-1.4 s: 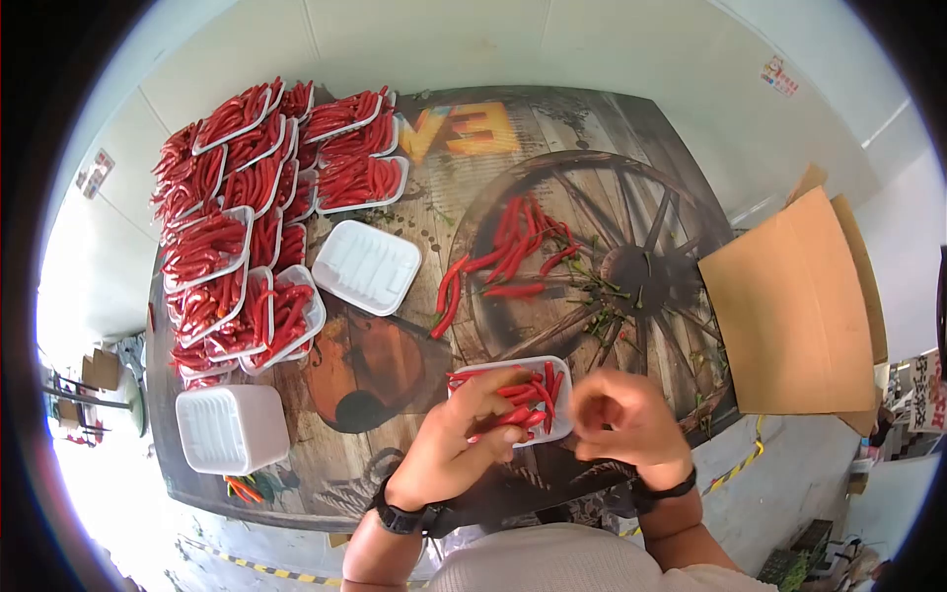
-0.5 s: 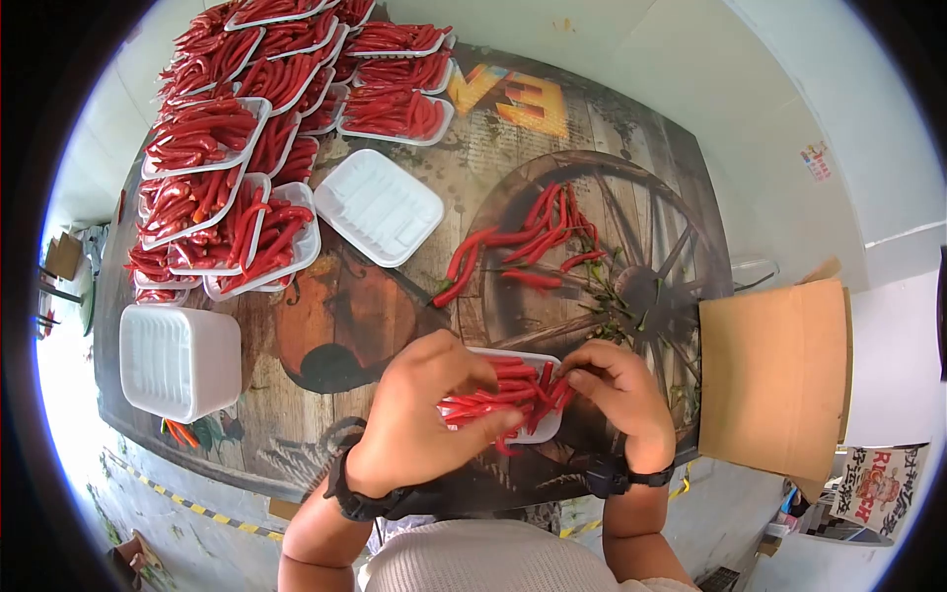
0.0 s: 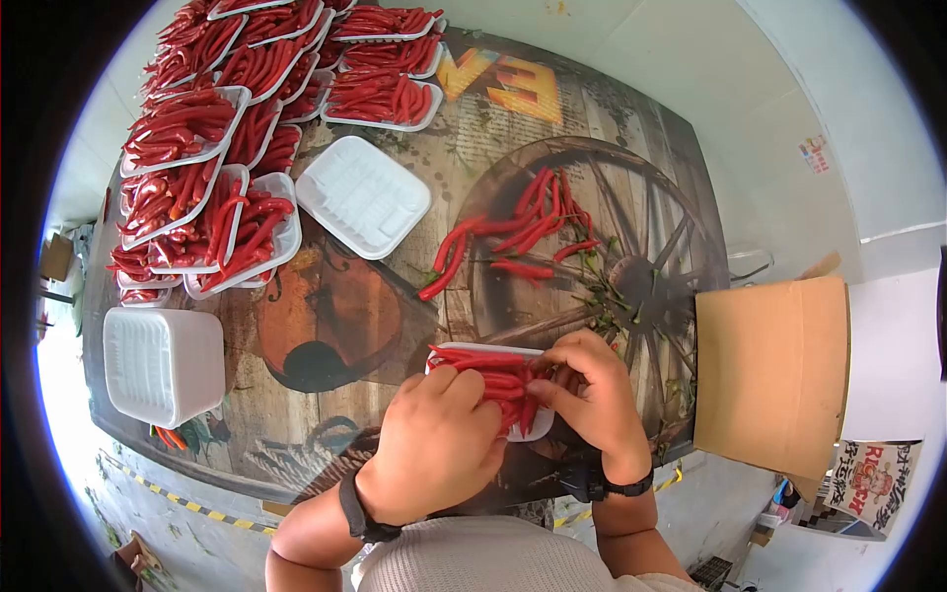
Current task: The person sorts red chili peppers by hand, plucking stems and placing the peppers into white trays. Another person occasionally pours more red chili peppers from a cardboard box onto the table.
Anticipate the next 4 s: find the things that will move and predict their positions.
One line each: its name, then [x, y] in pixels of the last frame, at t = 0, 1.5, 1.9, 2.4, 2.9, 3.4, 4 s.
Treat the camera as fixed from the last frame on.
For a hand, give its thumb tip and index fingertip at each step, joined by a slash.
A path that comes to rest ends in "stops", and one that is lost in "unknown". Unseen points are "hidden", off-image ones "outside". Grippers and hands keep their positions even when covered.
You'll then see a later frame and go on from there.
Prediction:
red chili pepper: [522, 269] [522, 269] [522, 269] [522, 269] [522, 269] [529, 284] [545, 377]
left hand: [495, 445]/[483, 429] [445, 338]/[436, 322] [470, 359]/[464, 341] [483, 390]/[479, 371] [480, 386]/[478, 372] [472, 370]/[473, 353] [483, 373]/[474, 346]
right hand: [533, 386]/[541, 360] [524, 397]/[529, 375] [532, 396]/[533, 370] [521, 398]/[529, 375] [522, 396]/[531, 374] [539, 315]/[548, 295] [559, 351]/[558, 326]

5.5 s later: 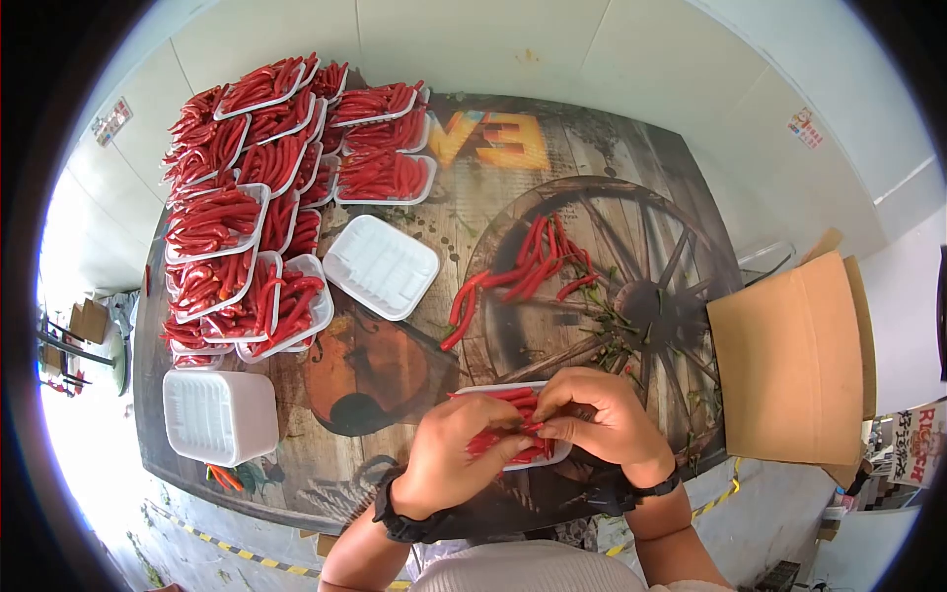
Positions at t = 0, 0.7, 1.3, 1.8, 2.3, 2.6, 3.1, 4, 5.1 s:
white plastic tray: [198, 416] [198, 416] [198, 416] [198, 416] [599, 496] [605, 483] [611, 503] [379, 432] [185, 413]
small bunch of red chili peppers: [463, 308] [463, 308] [460, 325] [453, 335] [624, 258] [630, 266] [646, 272] [612, 323] [614, 330]
left hand: [527, 444]/[513, 421] [446, 376]/[435, 362] [431, 372]/[426, 363] [437, 364]/[432, 356] [571, 509]/[574, 479] [587, 535]/[597, 514] [592, 544]/[614, 519] [345, 509]/[268, 457] [154, 429]/[128, 391]
right hand: [536, 437]/[540, 416] [533, 348]/[516, 330] [492, 324]/[488, 301] [463, 336]/[465, 326] [620, 265]/[629, 245] [633, 261]/[636, 249] [657, 255]/[657, 241] [625, 305]/[625, 282] [629, 312]/[628, 291]

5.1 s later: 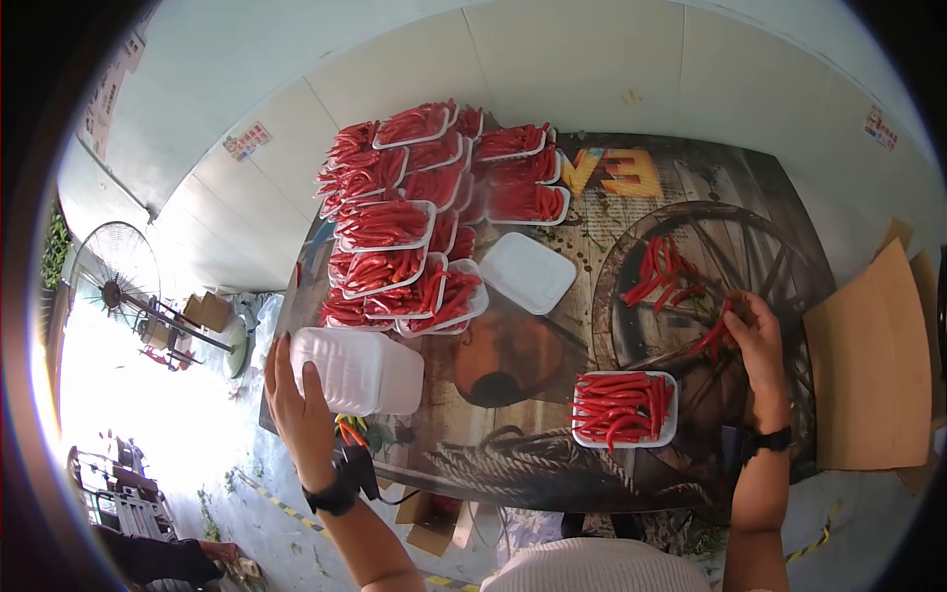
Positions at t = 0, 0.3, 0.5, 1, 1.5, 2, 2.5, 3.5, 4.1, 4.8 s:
white plastic tray: [334, 370] [353, 369] [347, 371] [351, 371] stops
small bunch of red chili peppers: [716, 332] [714, 335] [715, 335] [717, 336] [710, 344] [653, 371] [641, 382] [674, 331] [629, 368] [634, 389]
left hand: [308, 368]/[288, 337] [363, 370]/[337, 336] [351, 374]/[330, 346] [341, 371]/[327, 348] [366, 351]/[333, 319] [622, 382]/[620, 351] [621, 407]/[623, 383] [619, 404]/[618, 379] [623, 391]/[613, 359] [622, 403]/[616, 384]
right hand: [728, 314]/[728, 296] [727, 314]/[727, 296] [727, 314]/[727, 297] [731, 315]/[730, 298] [725, 322]/[725, 300] [682, 356]/[684, 342] [658, 394]/[659, 375] [694, 344]/[702, 331] [650, 379]/[658, 364] [654, 391]/[657, 377]

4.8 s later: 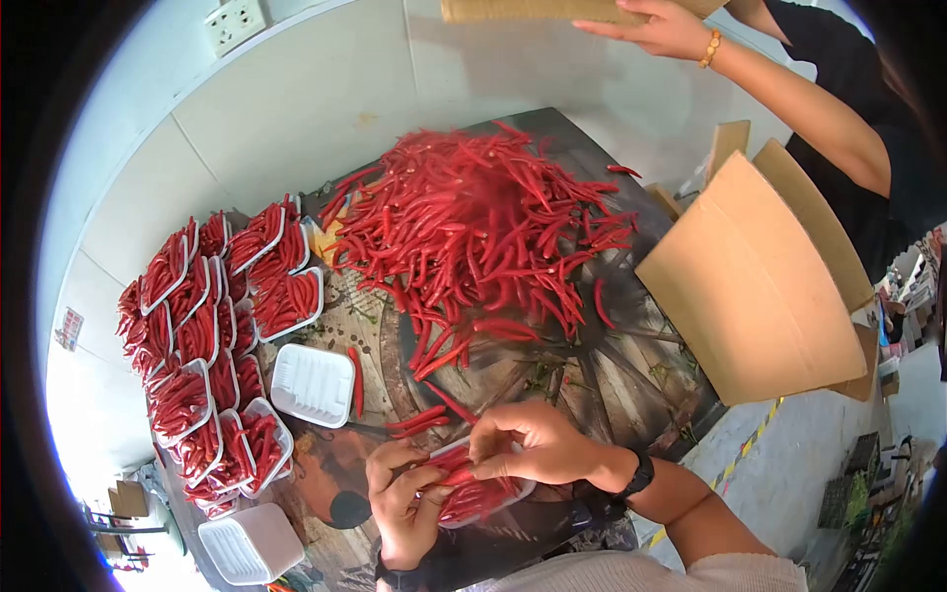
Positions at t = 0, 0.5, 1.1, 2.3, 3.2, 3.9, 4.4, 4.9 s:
small bunch of red chili peppers: [456, 475] [452, 488] [447, 504] hidden hidden hidden hidden hidden
large pile of red chili peppers: [471, 229] [471, 229] [471, 229] [471, 229] [471, 229] [471, 229] [466, 219] [455, 211]
left hand: [455, 488]/[438, 475] [439, 498]/[415, 487] [472, 506]/[455, 495] [442, 482]/[426, 466] [452, 499]/[437, 485] [432, 489]/[418, 480] [452, 488]/[435, 477] [460, 491]/[438, 462]
right hand: [474, 474]/[472, 456] [509, 513]/[500, 495] [592, 566]/[573, 535] [456, 330]/[454, 317] [463, 498]/[474, 486] [771, 527]/[749, 541] [525, 329]/[559, 246] [459, 270]/[455, 195]

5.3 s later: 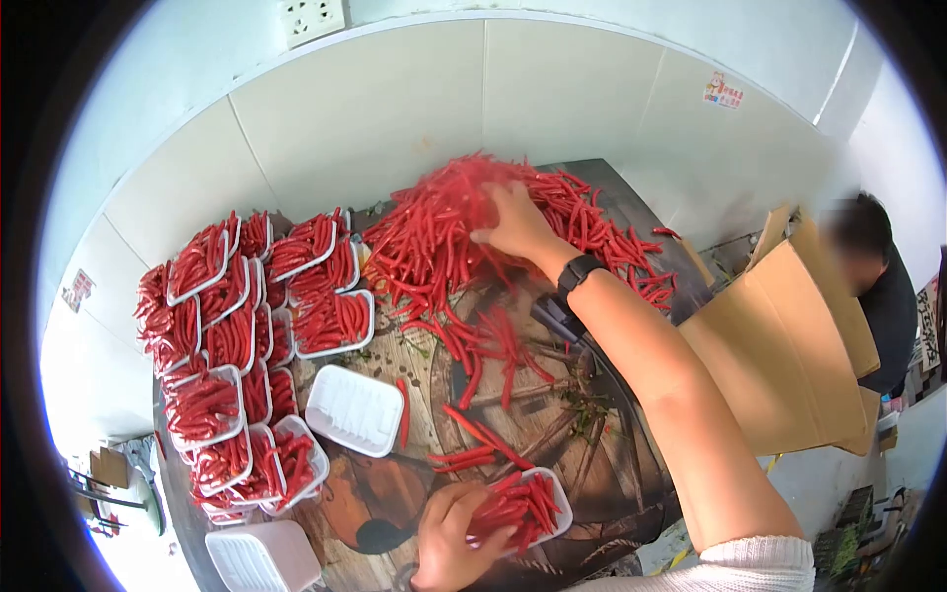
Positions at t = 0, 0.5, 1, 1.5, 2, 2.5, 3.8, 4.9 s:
left hand: [511, 530]/[488, 496] [507, 523]/[476, 482] [507, 523]/[482, 486] [507, 529]/[481, 493] [482, 509]/[457, 483] [452, 499]/[432, 477] [442, 500]/[420, 479] [441, 502]/[424, 482]
right hand: [477, 238]/[488, 183] [648, 201]/[671, 199] [586, 201]/[580, 205] [637, 321]/[662, 296] [532, 245]/[573, 237] [475, 448]/[455, 410] [437, 413]/[424, 389] [518, 394]/[530, 363]

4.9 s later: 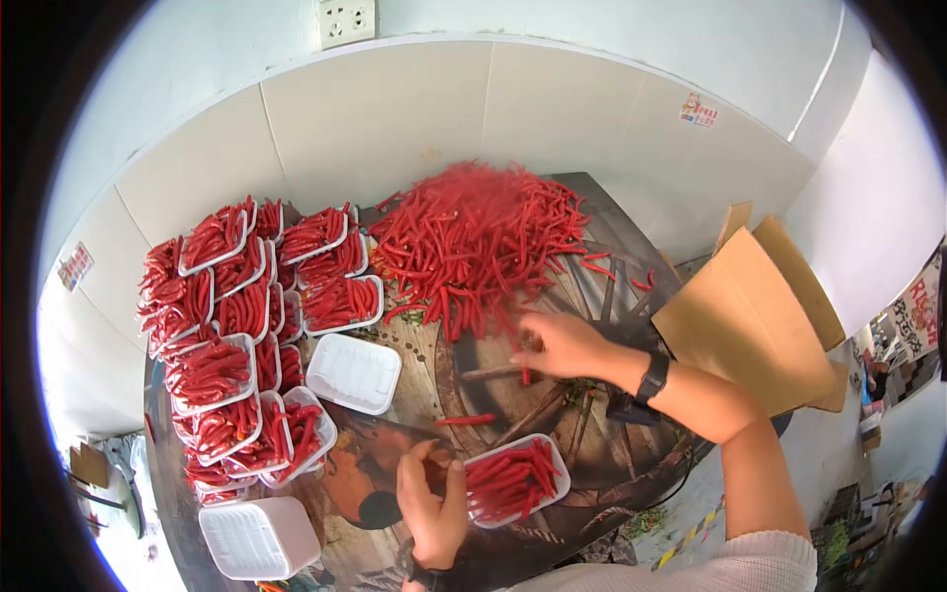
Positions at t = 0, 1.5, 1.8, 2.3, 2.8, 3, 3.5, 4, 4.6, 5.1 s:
left hand: [449, 464]/[433, 444] [517, 495]/[511, 485] [534, 496]/[516, 489] [429, 466]/[423, 461] [420, 463]/[416, 457] [426, 464]/[423, 458] [429, 463]/[425, 457] [425, 461]/[424, 456] [426, 459]/[423, 456] [412, 565]/[404, 556]
right hand: [516, 365]/[526, 340] [541, 494]/[551, 478] [613, 507]/[611, 499] [618, 370]/[622, 353] [524, 331]/[520, 305] [511, 314]/[505, 292] [512, 326]/[511, 311] [521, 380]/[523, 359] [688, 482]/[690, 472] [539, 471]/[541, 456]

